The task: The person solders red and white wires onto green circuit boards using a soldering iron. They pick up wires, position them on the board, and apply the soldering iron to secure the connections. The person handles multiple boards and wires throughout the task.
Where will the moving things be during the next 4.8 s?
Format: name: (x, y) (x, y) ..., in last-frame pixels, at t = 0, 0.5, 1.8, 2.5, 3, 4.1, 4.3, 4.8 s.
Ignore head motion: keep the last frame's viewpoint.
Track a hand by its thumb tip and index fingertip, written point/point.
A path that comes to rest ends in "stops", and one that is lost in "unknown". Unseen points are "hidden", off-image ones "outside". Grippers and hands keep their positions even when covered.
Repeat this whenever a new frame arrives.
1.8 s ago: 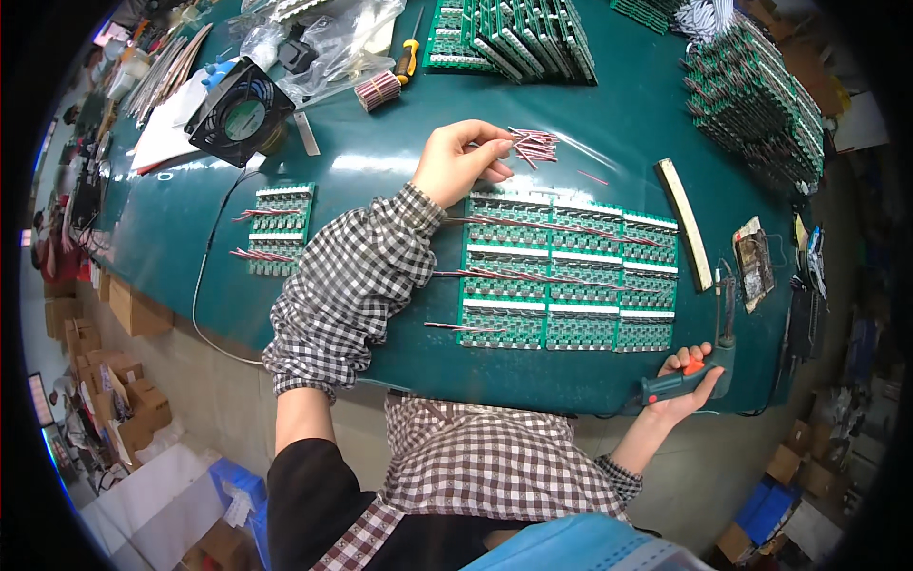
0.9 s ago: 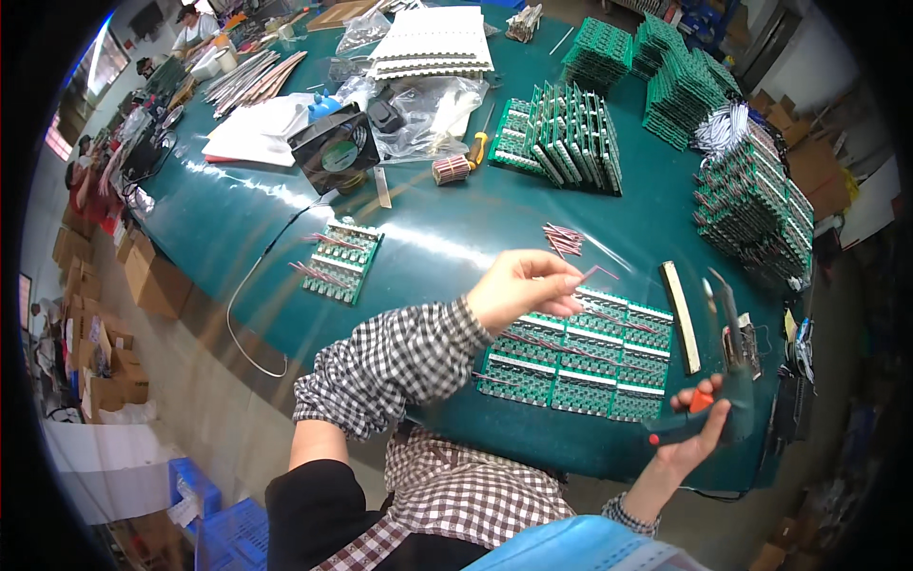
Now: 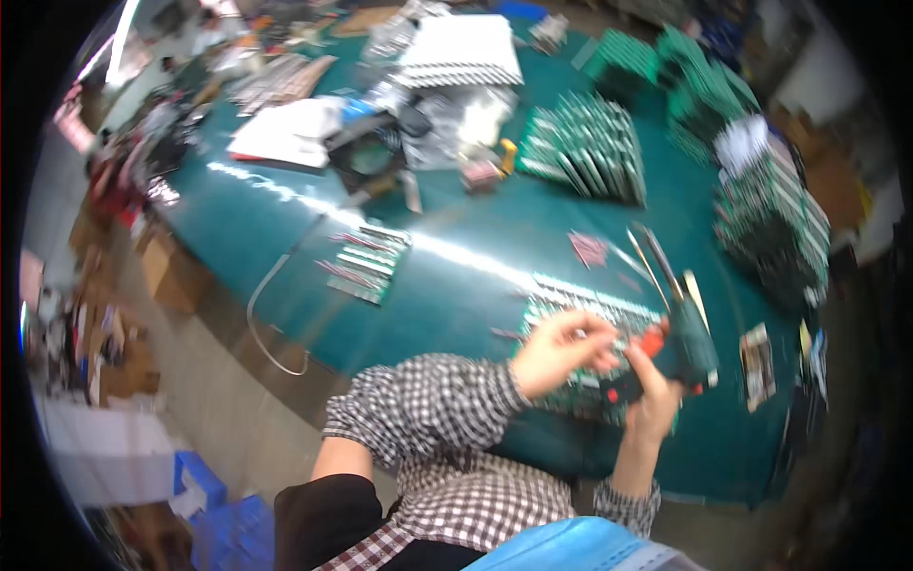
teal soldering gun: (685, 317) (705, 328) (685, 331) (684, 396) (680, 410) (678, 417) (676, 419) (715, 452)
short red and white wire: (616, 340) (621, 307) (625, 360) (608, 411) (608, 433) (600, 428) (599, 427) (543, 388)
left hand: (607, 337)/(614, 334) (610, 310)/(611, 304) (617, 372)/(618, 366) (599, 420)/(597, 416) (597, 432)/(599, 432) (600, 430)/(600, 424) (600, 430)/(598, 424) (541, 390)/(538, 386)
right hand: (634, 351)/(663, 323) (656, 348)/(686, 326) (635, 367)/(667, 336) (622, 421)/(659, 391) (615, 436)/(653, 406) (617, 430)/(656, 414) (614, 432)/(654, 414) (693, 472)/(696, 444)

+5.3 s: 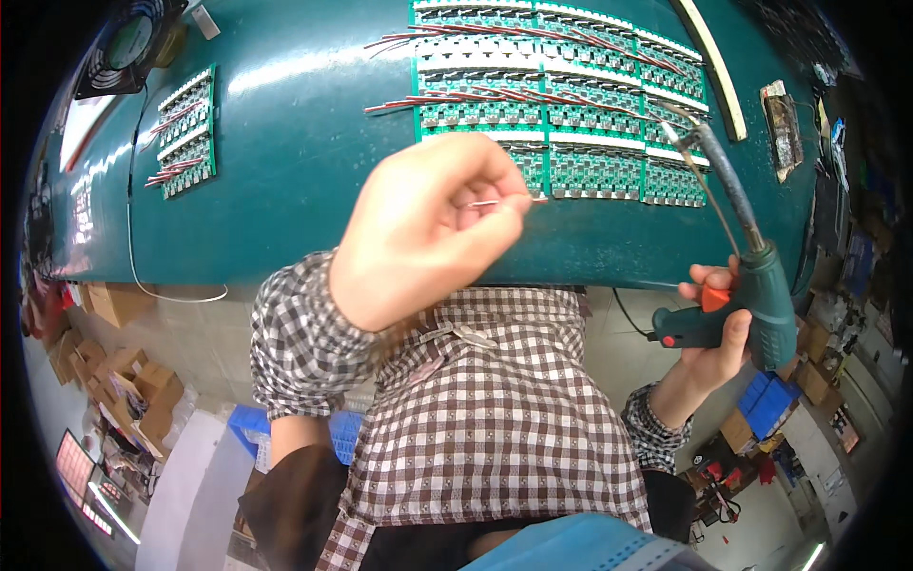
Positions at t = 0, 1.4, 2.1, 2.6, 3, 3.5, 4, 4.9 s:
teal soldering gun: (763, 274) (692, 287) (670, 291) (660, 290) stops
short red and white wire: (508, 201) (489, 177) (491, 173) (493, 173) (494, 170) (492, 169) (493, 170) hidden
left hand: (504, 199)/(498, 192) (490, 177)/(486, 171) stops
right hand: (744, 318)/(737, 254) (679, 326)/(669, 275) (654, 330)/(649, 286) (639, 336)/(637, 299) (629, 337)/(630, 303) (625, 337)/(628, 307) stops

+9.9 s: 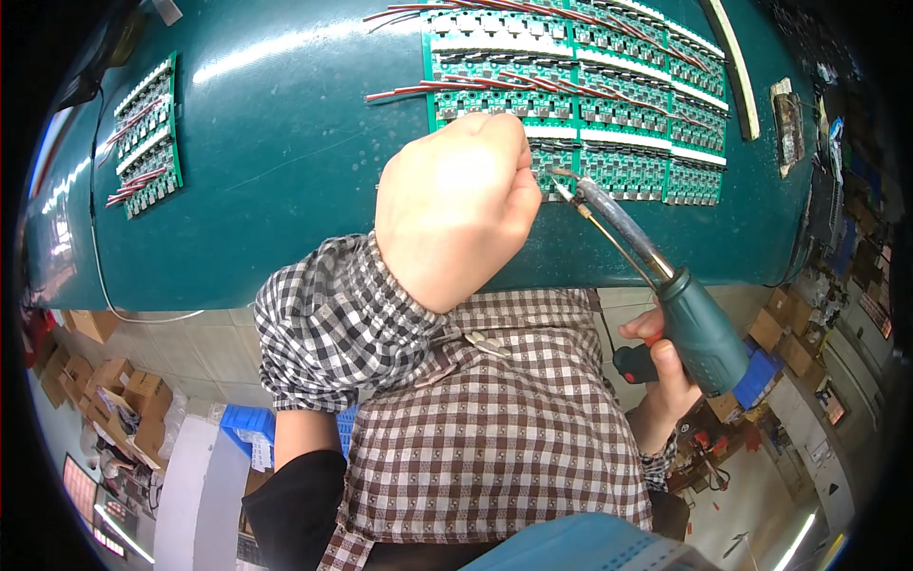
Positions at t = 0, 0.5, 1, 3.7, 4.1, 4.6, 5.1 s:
right hand: (651, 347)/(655, 316) (662, 345)/(660, 315) (662, 343)/(660, 297) (652, 342)/(646, 316) (654, 350)/(657, 314) (641, 350)/(647, 318) (642, 348)/(652, 309)

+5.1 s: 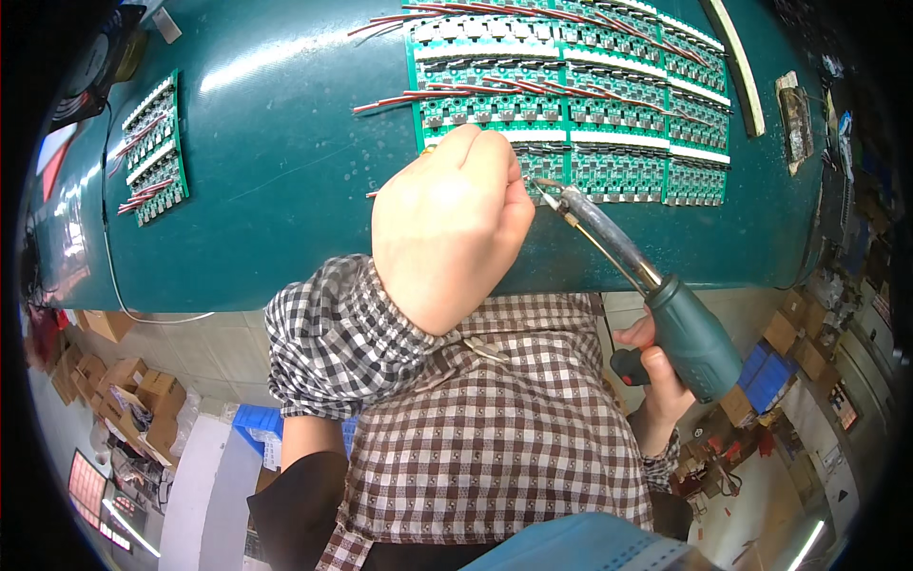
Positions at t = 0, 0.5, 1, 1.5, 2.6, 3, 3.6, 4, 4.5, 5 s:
teal soldering gun: (672, 304) (670, 304) (669, 304) (686, 304) (751, 273) (772, 249) (773, 210) (802, 208) (795, 238) (792, 229)
short red and white wire: hidden hidden hidden hidden outside outside outside outside (484, 13) (513, 27)
left hand: (502, 179)/(502, 175) (504, 177)/(503, 173) (505, 177)/(505, 174) (507, 180)/(505, 174) (436, 225)/(434, 137) outside outside outside (467, 19)/(466, 20) (490, 29)/(486, 31)
right hand: (637, 357)/(650, 316) (639, 353)/(644, 324) (637, 351)/(643, 320) (658, 352)/(660, 308) (742, 311)/(718, 259) (773, 285)/(739, 241) (779, 243)/(745, 208) (802, 227)/(779, 195) (792, 265)/(777, 231) (788, 248)/(776, 219)

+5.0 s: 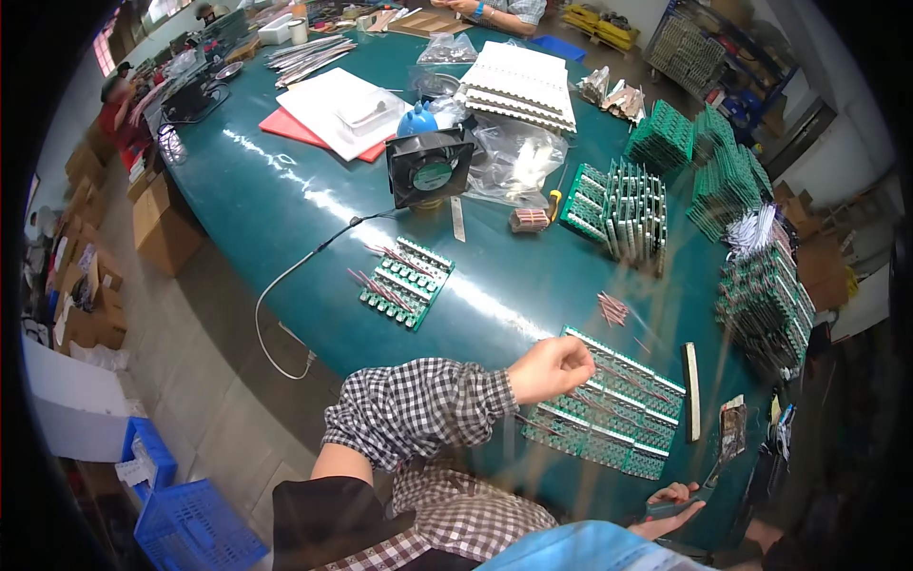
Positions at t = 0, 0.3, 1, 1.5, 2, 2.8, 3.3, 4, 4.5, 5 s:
teal soldering gun: (706, 490) (700, 493) (697, 498) (691, 440) (670, 441) (662, 453) (667, 449) stops
short red and white wire: (595, 374) (595, 383) (592, 364) (625, 442) (612, 460) (602, 460) (617, 456) stops
left hand: (589, 373)/(585, 372) (592, 383)/(591, 380) (588, 363)/(588, 359) (609, 443)/(620, 436) (597, 467)/(613, 458) (607, 461)/(603, 457) (617, 457)/(614, 453) stops
right hand: (702, 501)/(695, 486) (702, 501)/(694, 486) (701, 507)/(693, 490) (664, 462)/(672, 441) (622, 459)/(646, 440) (621, 460)/(640, 450) (628, 457)/(652, 446) (626, 454)/(656, 442) (624, 454)/(655, 443) (638, 458)/(656, 445)

